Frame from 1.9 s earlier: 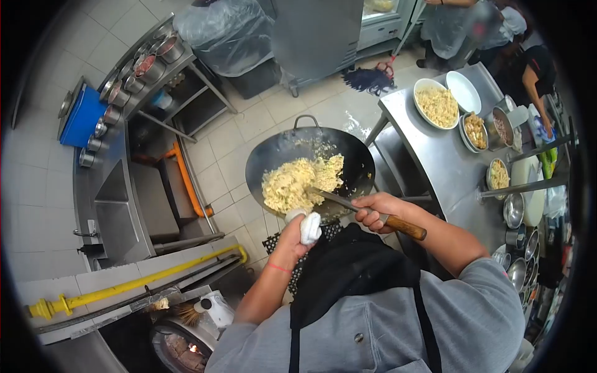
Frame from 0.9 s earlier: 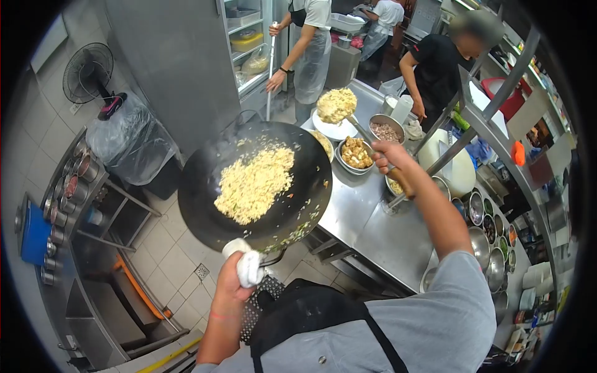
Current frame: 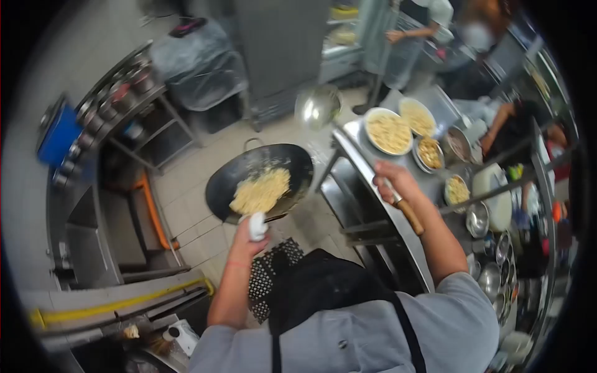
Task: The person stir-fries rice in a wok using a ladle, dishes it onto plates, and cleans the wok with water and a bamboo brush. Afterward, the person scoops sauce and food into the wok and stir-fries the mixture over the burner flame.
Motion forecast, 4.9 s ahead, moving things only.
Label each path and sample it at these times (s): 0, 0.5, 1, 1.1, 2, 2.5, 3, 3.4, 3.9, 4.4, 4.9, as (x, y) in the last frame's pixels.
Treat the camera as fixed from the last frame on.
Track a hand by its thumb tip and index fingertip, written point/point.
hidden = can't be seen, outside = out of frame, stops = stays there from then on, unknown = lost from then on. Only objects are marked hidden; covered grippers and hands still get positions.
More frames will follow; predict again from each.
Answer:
black wok: (259, 183) (264, 179) (287, 189) (298, 170) (264, 218) (262, 179) (269, 208) (267, 188) (287, 207) (257, 218) (231, 242)
steel ladle with wooden handle: (362, 165) (285, 207) (380, 205) (416, 189) (430, 169) (319, 173) (301, 209) (325, 197) (329, 220) (448, 150) (440, 139)
white cloth: (257, 226) (267, 232) (273, 257) (281, 244) (253, 276) (266, 235) (252, 259) (268, 237) (274, 245) (252, 259) (227, 279)
left hand: (250, 218)/(254, 220) (267, 227)/(270, 225) (271, 243)/(279, 247) (280, 231)/(289, 234) (255, 261)/(257, 262) (264, 227)/(268, 225) (254, 236)/(259, 237) (267, 231)/(269, 231) (276, 232)/(278, 235) (256, 250)/(257, 251) (228, 268)/(229, 270)
right hand: (381, 168)/(375, 164) (296, 213)/(293, 210) (401, 219)/(397, 224) (426, 208)/(420, 198) (424, 191)/(435, 173) (319, 185)/(321, 176) (316, 212)/(319, 220) (336, 201)/(339, 208) (356, 226)/(338, 230) (447, 162)/(446, 152) (439, 148)/(440, 143)

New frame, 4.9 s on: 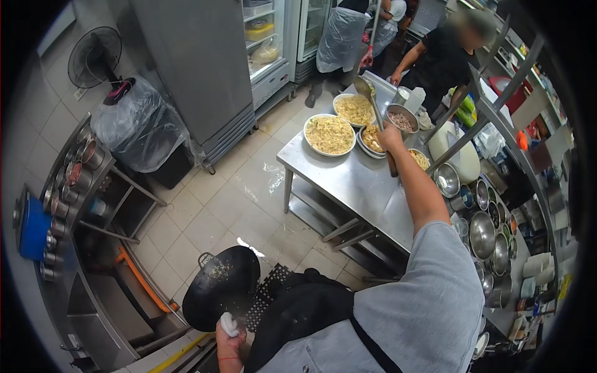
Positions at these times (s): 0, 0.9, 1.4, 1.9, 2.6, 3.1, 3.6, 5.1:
black wok: (221, 288) outside outside outside outside stops
steel ladle with wooden handle: (380, 123) (240, 342) hidden outside hidden outside outside outside
white cloth: (229, 325) outside outside outside outside outside outside outside
left hand: (226, 314)/(227, 315) outside outside outside outside outside outside outside
right hand: (382, 131)/(381, 126) (279, 326)/(256, 325) unknown

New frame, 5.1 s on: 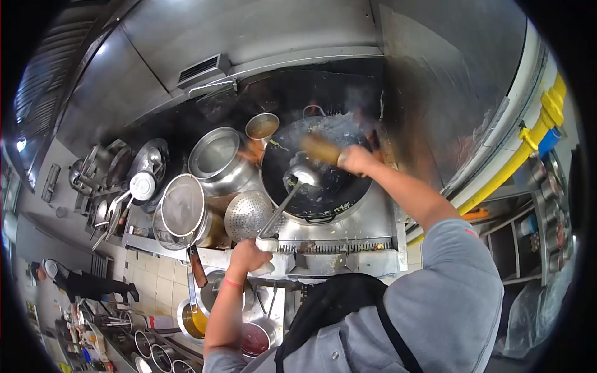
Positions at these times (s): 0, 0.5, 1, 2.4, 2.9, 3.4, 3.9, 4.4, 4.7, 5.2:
black wok: (316, 167) (316, 167) (316, 167) (316, 167) (309, 174) (302, 184) (311, 181) (302, 186) (311, 170) (312, 167)
steel ladle with wooden handle: (278, 211) (270, 218) (266, 211) (248, 231) stops
white cloth: (264, 253) (259, 253) (255, 250) (282, 251) (310, 235) (266, 240) (271, 232) (266, 238) (300, 226) (306, 226)
bamboo wok brush: (326, 152) (322, 146) (350, 150) (336, 197) (332, 208) (369, 139) (371, 147) (358, 111) (335, 94) (340, 121)
left hand: (268, 253)/(258, 241) (250, 257)/(248, 254) (258, 251)/(255, 243) (276, 242)/(286, 239) (309, 226)/(313, 228) (271, 231)/(274, 235) (277, 225)/(279, 228) (271, 229)/(274, 229) (300, 216)/(305, 218) (307, 216)/(312, 217)
right hand: (343, 165)/(346, 161) (337, 167)/(339, 161) (361, 166)/(359, 159) (357, 197)/(352, 190) (368, 204)/(367, 199) (383, 152)/(385, 141) (385, 160)/(389, 150) (370, 142)/(375, 130) (338, 120)/(346, 107) (343, 154)/(348, 150)

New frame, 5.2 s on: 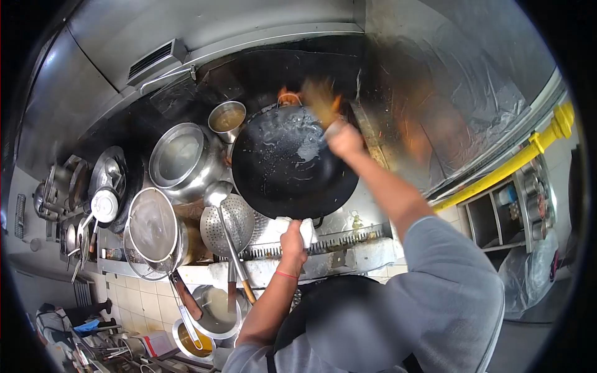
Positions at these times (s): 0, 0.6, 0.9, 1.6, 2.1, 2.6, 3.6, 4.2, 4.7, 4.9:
black wok: (296, 162) (296, 162) (298, 163) (313, 154) stops
steel ladle with wooden handle: (231, 242) (231, 242) (231, 242) (231, 242) (228, 245) (257, 314) (209, 342) (325, 234) (321, 223) (287, 320)
white cloth: (298, 230) (304, 231) (303, 231) (267, 269) (274, 258) stops
bamboo wok brush: (324, 107) (256, 177) (353, 85) (270, 196) (384, 203) (383, 212) stops
left hand: (299, 220)/(304, 220) (303, 219)/(308, 220) (303, 219)/(309, 220) (275, 271)/(250, 268) (248, 279)/(246, 284) (333, 291)/(335, 288) outside outside/(298, 372) outside outside
right hand: (330, 144)/(334, 139) (287, 188)/(281, 172) (362, 117)/(366, 111) (304, 204)/(296, 188) (389, 233)/(399, 216) (367, 234)/(354, 216) (216, 354)/(219, 355) (362, 276)/(343, 264) (351, 257)/(337, 248) (336, 341)/(317, 333)

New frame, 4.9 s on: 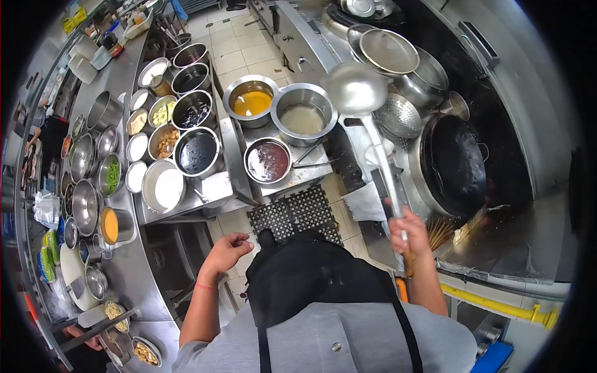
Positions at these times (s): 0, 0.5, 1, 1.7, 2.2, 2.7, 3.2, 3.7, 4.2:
steel ladle with wooden handle: (383, 168) (283, 188) (280, 188) (286, 188) (291, 192) (443, 197) (469, 206) hidden hidden
left hand: (251, 246)/(247, 238) (200, 245)/(201, 241) (200, 244)/(201, 240) unknown
right hand: (398, 218)/(390, 199) (299, 215)/(302, 199) (294, 212)/(293, 205) (300, 211)/(300, 207) (310, 218)/(309, 214) (442, 239)/(429, 228) (461, 226)/(462, 217) (436, 197)/(445, 183) (401, 165)/(408, 150)

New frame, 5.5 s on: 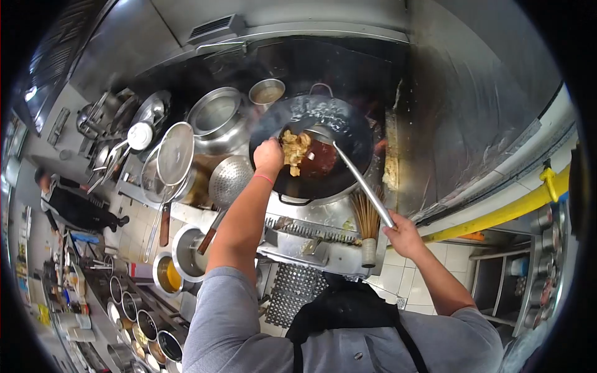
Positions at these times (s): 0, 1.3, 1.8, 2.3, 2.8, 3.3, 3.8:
steel ladle with wooden handle: (355, 175) hidden hidden (211, 124) (238, 110) (162, 184) (179, 367)
small steel food bowl: (293, 149) outside hidden hidden hidden outside outside
left hand: (273, 144)/(270, 146) outside unknown
right hand: (385, 229)/(387, 212) (257, 172)/(253, 170) unknown

